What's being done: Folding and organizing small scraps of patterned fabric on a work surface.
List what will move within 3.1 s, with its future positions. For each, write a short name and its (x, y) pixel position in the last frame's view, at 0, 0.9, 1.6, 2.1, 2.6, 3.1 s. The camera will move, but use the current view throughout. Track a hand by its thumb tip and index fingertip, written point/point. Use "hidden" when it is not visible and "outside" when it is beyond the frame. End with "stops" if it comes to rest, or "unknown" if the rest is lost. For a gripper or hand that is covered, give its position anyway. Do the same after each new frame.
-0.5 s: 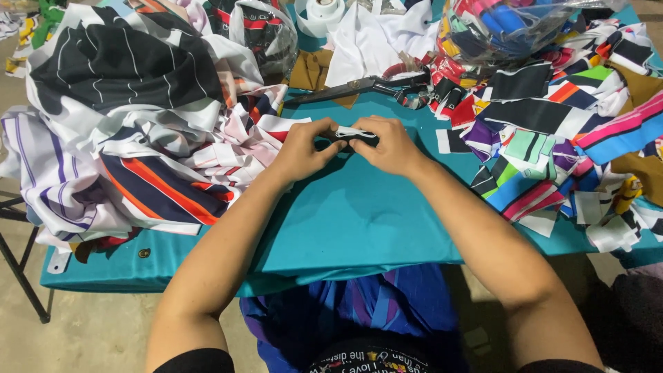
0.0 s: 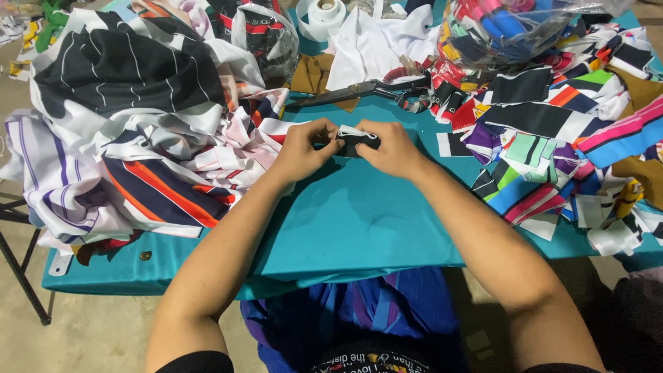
black and white fabric scrap: (357, 138) (313, 117) (364, 124) (348, 137) (355, 140) (357, 140)
left hand: (340, 144)/(339, 142) (323, 121)/(317, 116) (363, 142)/(357, 146) (345, 129)/(341, 130) (344, 142)/(348, 135) (345, 141)/(342, 136)
right hand: (359, 142)/(359, 148) (361, 125)/(364, 130) (360, 118)/(361, 133) (347, 138)/(348, 147) (358, 141)/(349, 127) (353, 146)/(358, 147)

